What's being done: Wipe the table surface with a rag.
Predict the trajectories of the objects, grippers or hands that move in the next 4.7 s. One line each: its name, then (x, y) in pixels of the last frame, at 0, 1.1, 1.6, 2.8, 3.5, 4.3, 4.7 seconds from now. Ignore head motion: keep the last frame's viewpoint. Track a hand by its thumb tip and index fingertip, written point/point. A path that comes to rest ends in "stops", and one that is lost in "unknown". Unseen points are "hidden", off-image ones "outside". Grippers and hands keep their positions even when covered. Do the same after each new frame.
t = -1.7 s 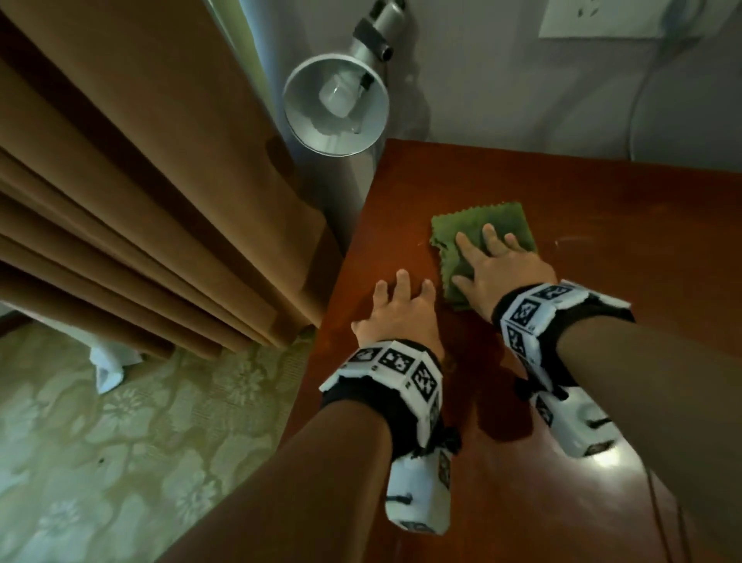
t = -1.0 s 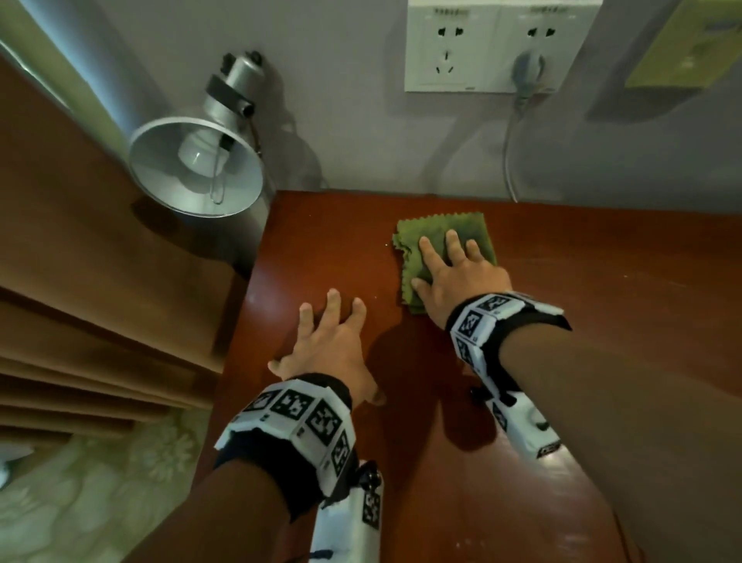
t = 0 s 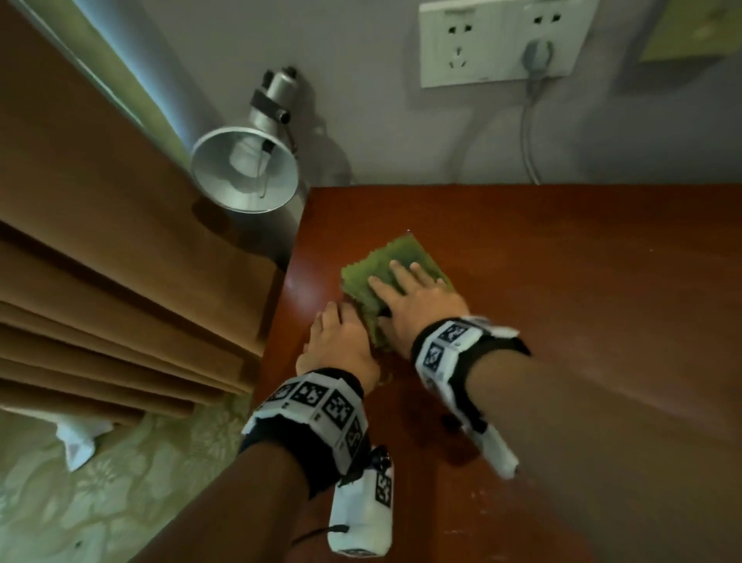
green cloth rag: (394, 282) (562, 221) (400, 219) (392, 482) (367, 402) (366, 464) outside
left hand: (377, 368)/(345, 302) (481, 307)/(438, 245) (396, 321)/(361, 252) (327, 515)/(317, 424) (317, 506)/(318, 419) (302, 535)/(329, 473) (281, 553)/(313, 490)
right hand: (383, 312)/(374, 271) (535, 238)/(544, 202) (383, 247)/(377, 213) (360, 527)/(360, 459) (338, 434)/(348, 378) (334, 513)/(340, 441) outside

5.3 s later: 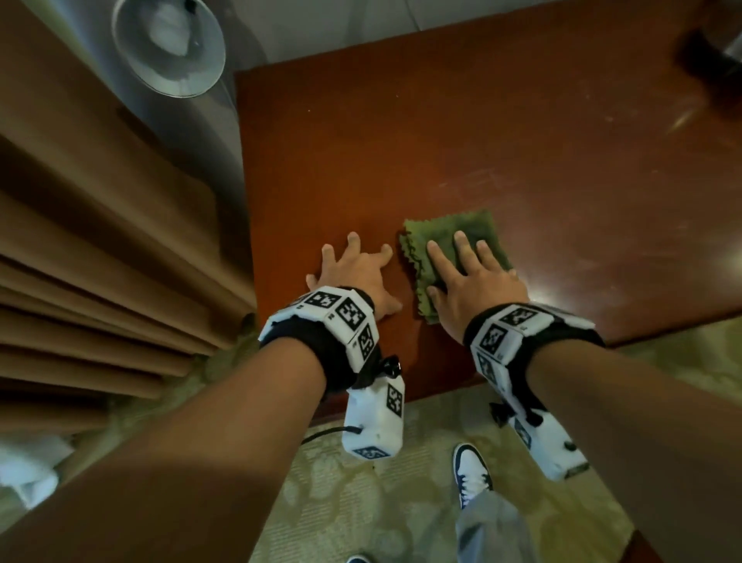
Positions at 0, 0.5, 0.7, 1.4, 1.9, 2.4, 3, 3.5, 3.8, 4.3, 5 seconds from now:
green cloth rag: (454, 259) (447, 190) (477, 220) (512, 217) (490, 167) (576, 268) (529, 245) outside (734, 210) (654, 131) (641, 135)
left hand: (402, 299)/(390, 244) (426, 261)/(392, 205) (442, 275)/(414, 226) (483, 267)/(448, 203) (486, 239)/(451, 185) (478, 254)/(458, 214) (485, 233)/(455, 206) (647, 248)/(620, 201) (658, 231)/(626, 191) (645, 197)/(622, 166) (586, 150)/(539, 126)
right hand: (428, 282)/(431, 238) (428, 219)/(421, 182) (459, 252)/(452, 211) (491, 243)/(485, 203) (476, 195)/(465, 159) (558, 297)/(547, 249) (507, 280)/(492, 243) (727, 257)/(722, 215) (709, 232)/(702, 192) (643, 159)/(622, 127) (629, 159)/(605, 126)

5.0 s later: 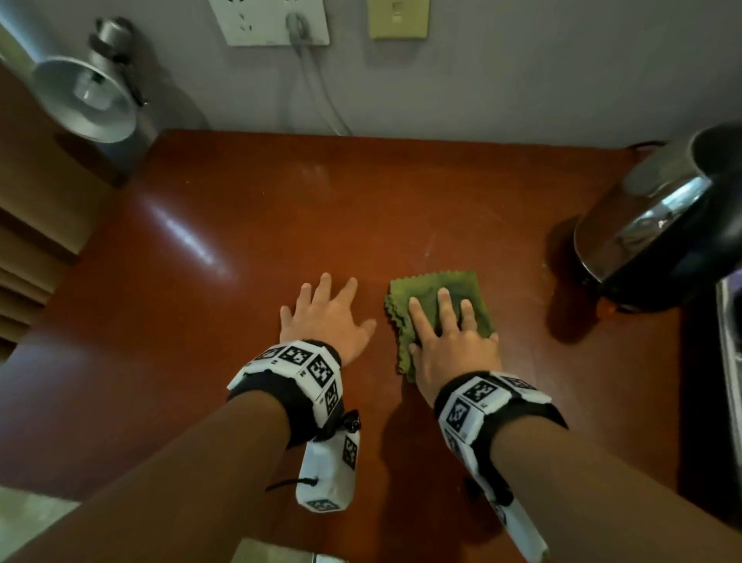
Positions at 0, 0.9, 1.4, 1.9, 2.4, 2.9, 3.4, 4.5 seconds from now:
green cloth rag: (438, 317) (427, 211) (491, 239) (493, 161) (469, 214) (513, 400) (540, 504) (495, 433)
left hand: (375, 312)/(352, 269) (379, 242)/(374, 202) (416, 231)/(403, 187) (431, 208)/(417, 169) (416, 257)/(412, 208) (416, 388)/(428, 326) (494, 483)/(498, 408) (425, 455)/(416, 380)
right hand: (410, 339)/(412, 293) (403, 229)/(410, 197) (465, 251)/(480, 217) (467, 170)/(479, 146) (443, 229)/(451, 199) (477, 404)/(504, 363) (502, 518)/(524, 460) (448, 444)/(470, 393)

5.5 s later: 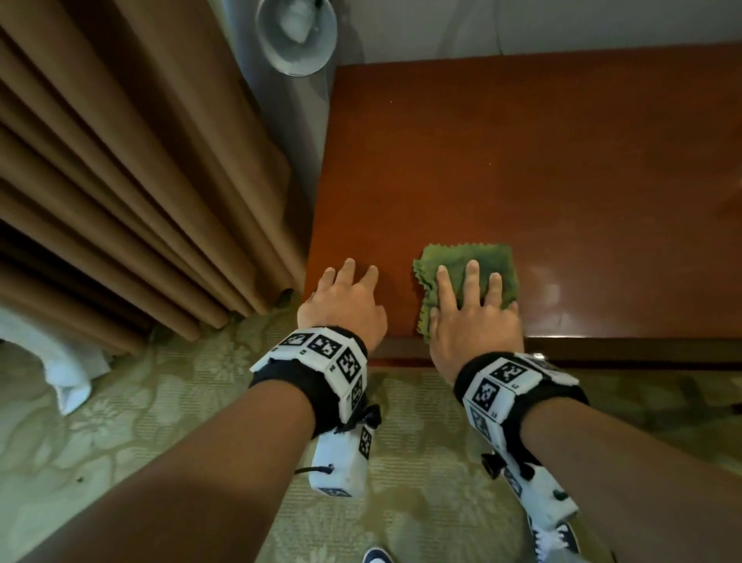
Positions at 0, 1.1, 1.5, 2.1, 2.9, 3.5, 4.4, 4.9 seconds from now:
green cloth rag: (467, 288) (448, 128) (442, 72) (390, 111) (374, 64) (415, 83) (543, 81) (573, 117)
left hand: (382, 299)/(374, 259) (415, 144)/(419, 132) (415, 89)/(418, 82) (364, 128)/(350, 104) (361, 88)/(355, 82) (392, 113)/(373, 88) (500, 110)/(485, 87) (506, 116)/(492, 91)
right hand: (432, 307)/(444, 262) (422, 146)/(429, 118) (422, 91)/(425, 66) (371, 136)/(372, 105) (363, 90)/(358, 60) (400, 99)/(402, 77) (514, 91)/(528, 70) (545, 127)/(562, 101)

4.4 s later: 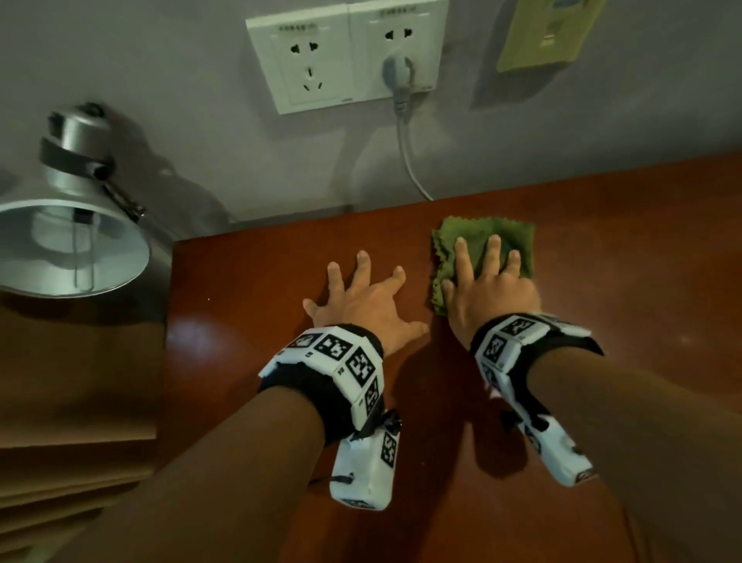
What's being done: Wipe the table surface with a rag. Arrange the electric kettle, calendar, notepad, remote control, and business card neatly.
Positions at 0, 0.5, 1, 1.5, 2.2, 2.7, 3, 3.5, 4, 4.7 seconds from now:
green cloth rag: (483, 261) (508, 328) (620, 415) (648, 315) (679, 395) outside outside outside outside outside
left hand: (428, 325)/(402, 266) (437, 338)/(413, 277) (626, 423)/(604, 345) (695, 338)/(662, 271) outside unknown
right hand: (444, 278)/(461, 235) (496, 363)/(515, 311) (640, 456)/(679, 405) (690, 324)/(719, 280) outside unknown

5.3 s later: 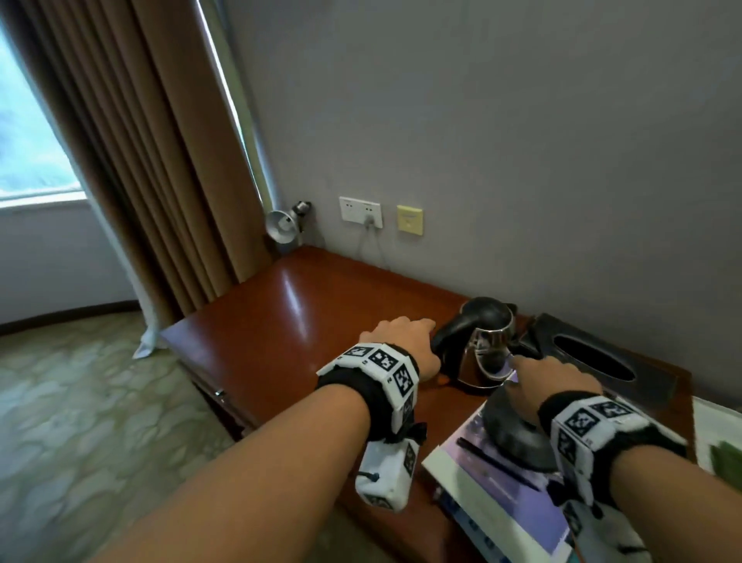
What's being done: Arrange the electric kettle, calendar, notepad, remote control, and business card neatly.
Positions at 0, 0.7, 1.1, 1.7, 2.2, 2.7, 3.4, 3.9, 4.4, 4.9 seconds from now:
steel electric kettle with black handle: (480, 344) (480, 344) (480, 344) (482, 339) (479, 332) (353, 262) (293, 237) (282, 234) (285, 235) (307, 229)
round black kettle base: (518, 430) (518, 430) (518, 430) (521, 420) (522, 393) (396, 307) (324, 264) (309, 264) stops
left hand: (436, 361)/(434, 323) (450, 350)/(454, 333) (468, 357)/(477, 329) (455, 351)/(466, 302) (454, 320)/(466, 280) (328, 254)/(335, 216) (272, 232)/(277, 204) (262, 227)/(269, 203) (264, 230)/(270, 206) (285, 221)/(291, 196)
right hand: (506, 374)/(508, 366) (509, 369)/(516, 362) (534, 394)/(541, 394) (514, 413)/(523, 390) (522, 380)/(528, 363) (402, 298)/(410, 288) (328, 262)/(338, 254) (312, 265)/(323, 258) (312, 268)/(321, 262) (339, 255)/(349, 252)

